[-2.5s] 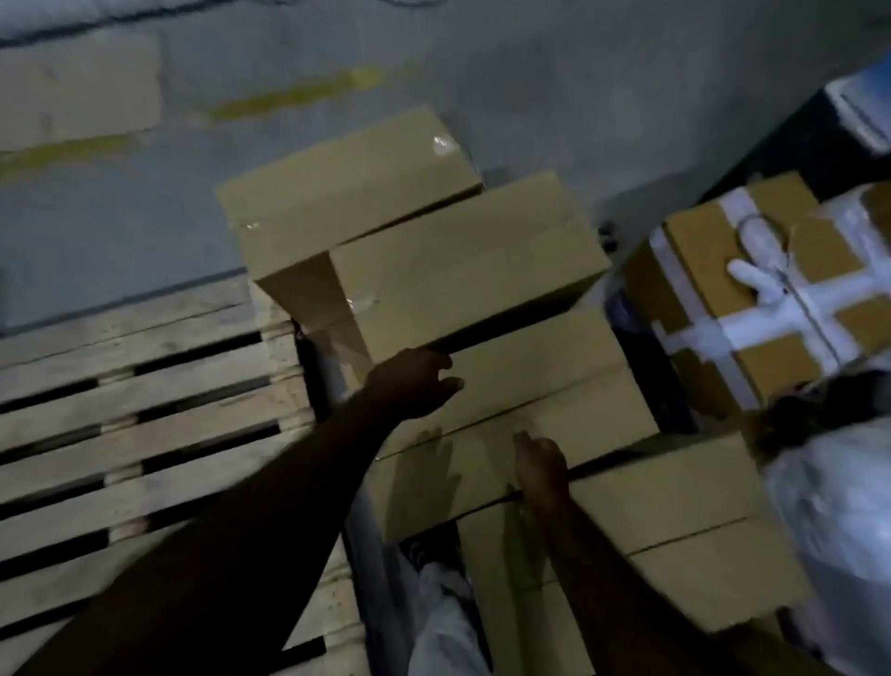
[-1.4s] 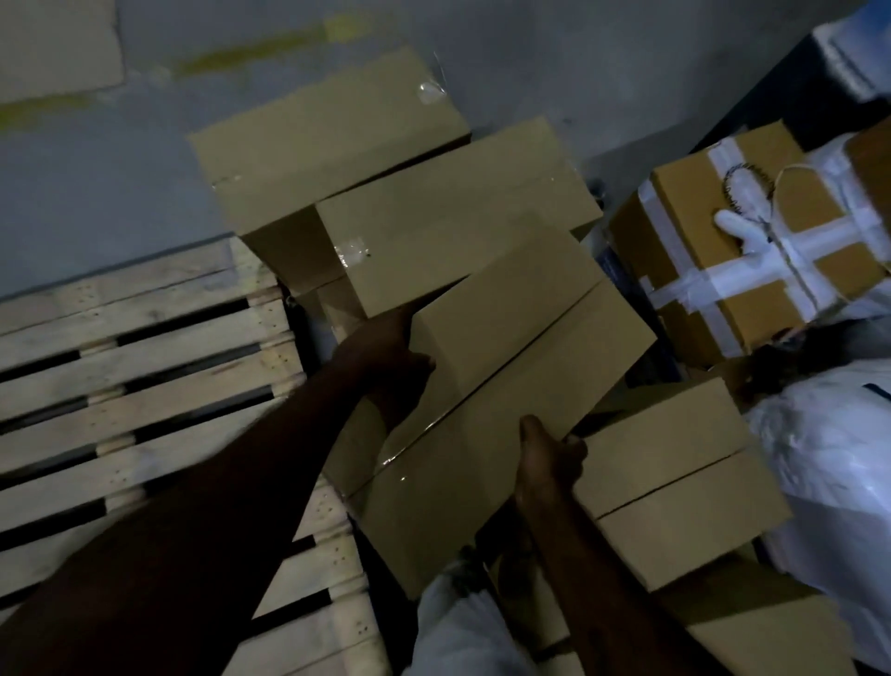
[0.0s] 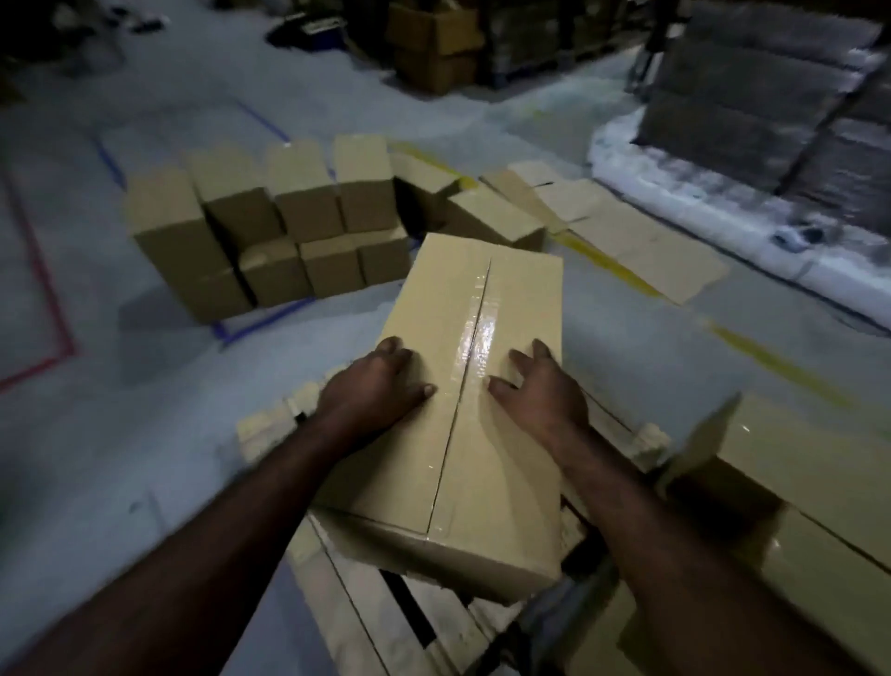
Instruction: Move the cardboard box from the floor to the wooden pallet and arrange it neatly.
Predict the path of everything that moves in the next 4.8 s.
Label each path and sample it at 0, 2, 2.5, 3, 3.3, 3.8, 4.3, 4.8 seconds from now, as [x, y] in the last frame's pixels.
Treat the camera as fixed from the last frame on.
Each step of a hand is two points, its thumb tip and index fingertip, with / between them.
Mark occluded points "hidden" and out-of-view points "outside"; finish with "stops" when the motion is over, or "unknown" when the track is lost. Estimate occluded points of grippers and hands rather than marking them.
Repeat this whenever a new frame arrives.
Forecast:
brown cardboard box: [459, 397] [267, 425] [262, 428] [258, 431] [244, 439] stops
left hand: [436, 382]/[413, 346] [262, 472]/[236, 469] unknown
right hand: [486, 377]/[512, 349] [291, 439]/[312, 412] unknown

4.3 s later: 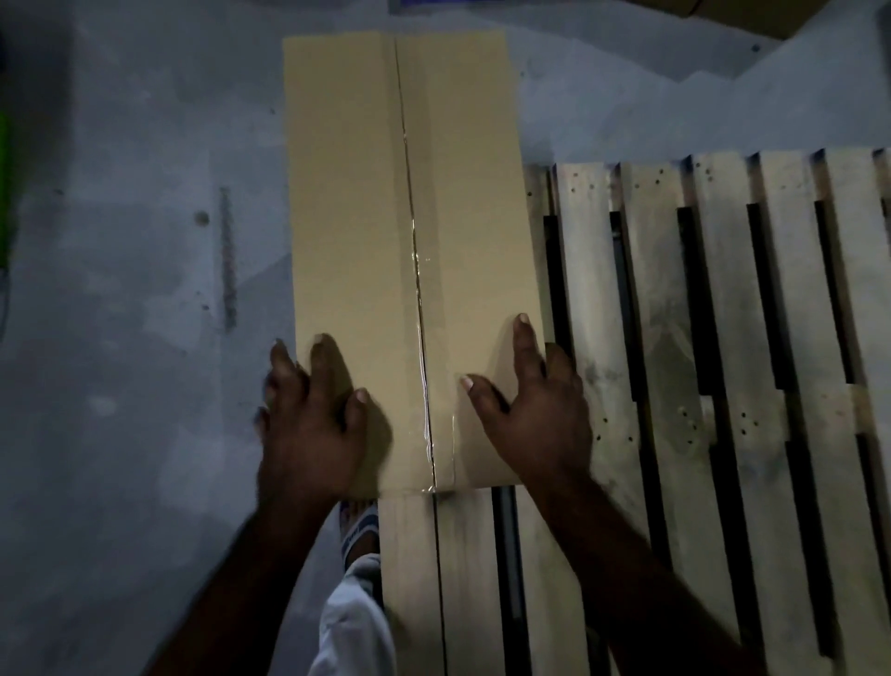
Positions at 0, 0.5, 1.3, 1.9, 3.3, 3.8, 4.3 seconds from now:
left hand: [361, 387]/[321, 334] [485, 306]/[441, 255] [488, 306]/[444, 251] [516, 344]/[485, 313] unknown
right hand: [470, 374]/[529, 314] [459, 421]/[549, 361] [463, 426]/[555, 370] [526, 398]/[552, 377] unknown

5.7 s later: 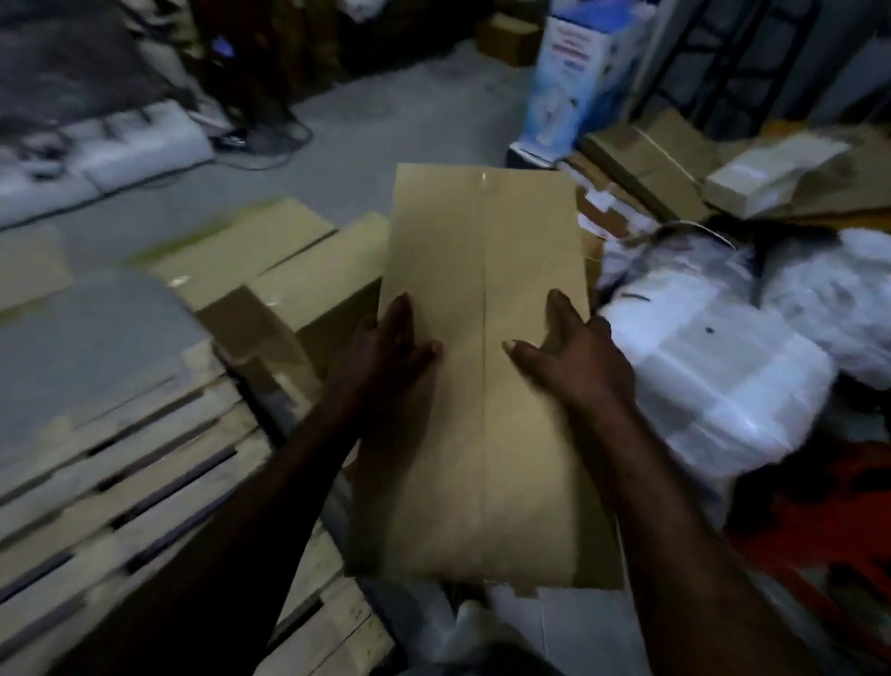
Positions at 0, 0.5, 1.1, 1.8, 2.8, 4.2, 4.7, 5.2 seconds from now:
brown cardboard box: [483, 369] [119, 462] outside outside outside outside outside outside
left hand: [442, 341]/[400, 292] [2, 475]/outside outside outside outside outside outside outside
right hand: [508, 340]/[558, 289] [117, 411]/[144, 331] outside outside outside outside outside outside

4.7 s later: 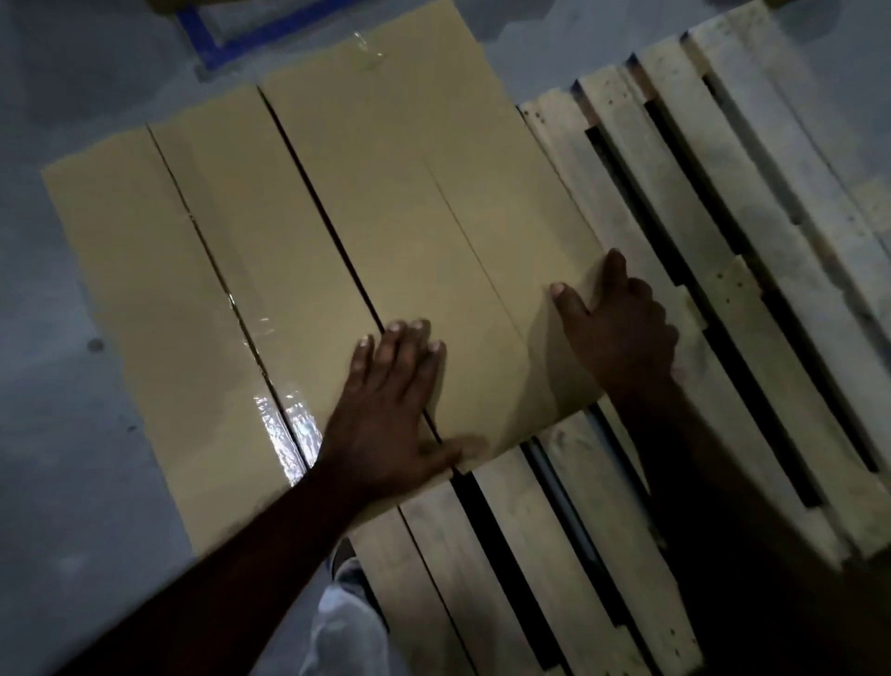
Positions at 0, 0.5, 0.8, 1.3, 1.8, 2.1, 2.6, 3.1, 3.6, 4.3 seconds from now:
left hand: [471, 437]/[433, 342] [470, 463]/[444, 385] [474, 466]/[444, 384] [477, 467]/[444, 386] [468, 457]/[445, 388] [464, 458]/[446, 394] [665, 540]/[615, 486] outside outside unknown
right hand: [559, 283]/[622, 252] [561, 311]/[632, 272] [559, 317]/[636, 273] [517, 391]/[560, 332] [505, 365]/[547, 312] [504, 380]/[538, 337] [781, 611]/[782, 588] outside outside unknown

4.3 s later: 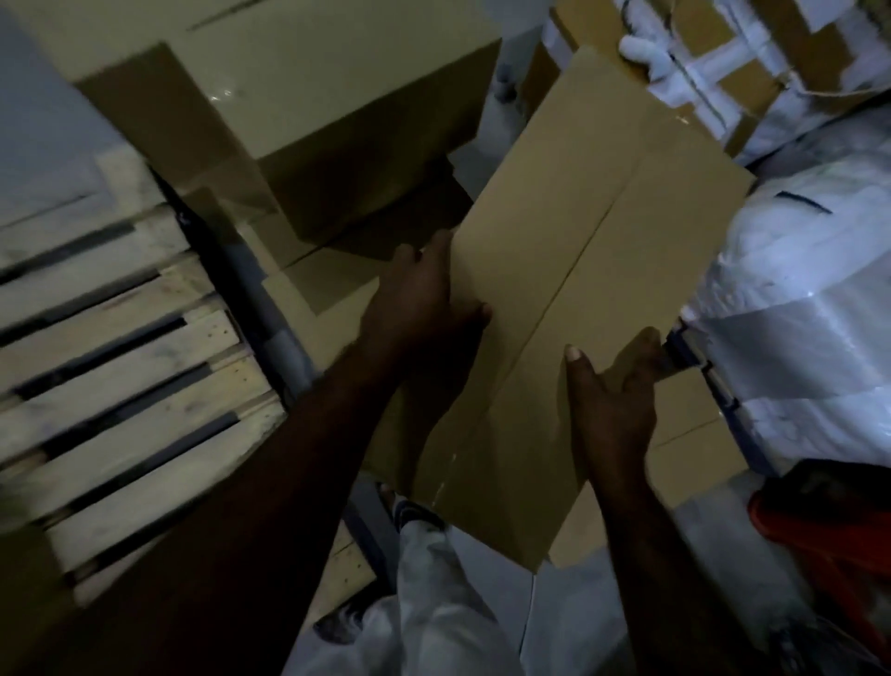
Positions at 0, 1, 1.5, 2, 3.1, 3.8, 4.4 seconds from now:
brown cardboard box: [550, 307] outside outside outside outside outside outside

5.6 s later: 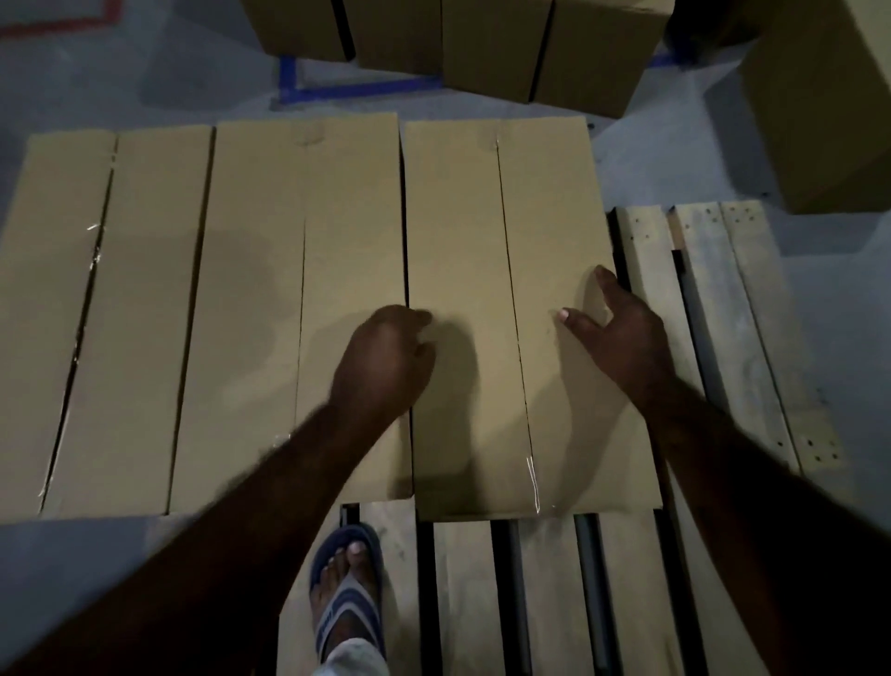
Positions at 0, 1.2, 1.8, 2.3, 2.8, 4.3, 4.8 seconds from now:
left hand: [434, 346]/[427, 312] [450, 507]/[443, 408] [451, 503]/[445, 410] [449, 501]/[442, 412] [445, 509]/[440, 417] unknown
right hand: [561, 311]/[602, 270] [571, 325]/[626, 288] [570, 271]/[620, 262] [557, 275]/[618, 250] [546, 372]/[591, 325] unknown

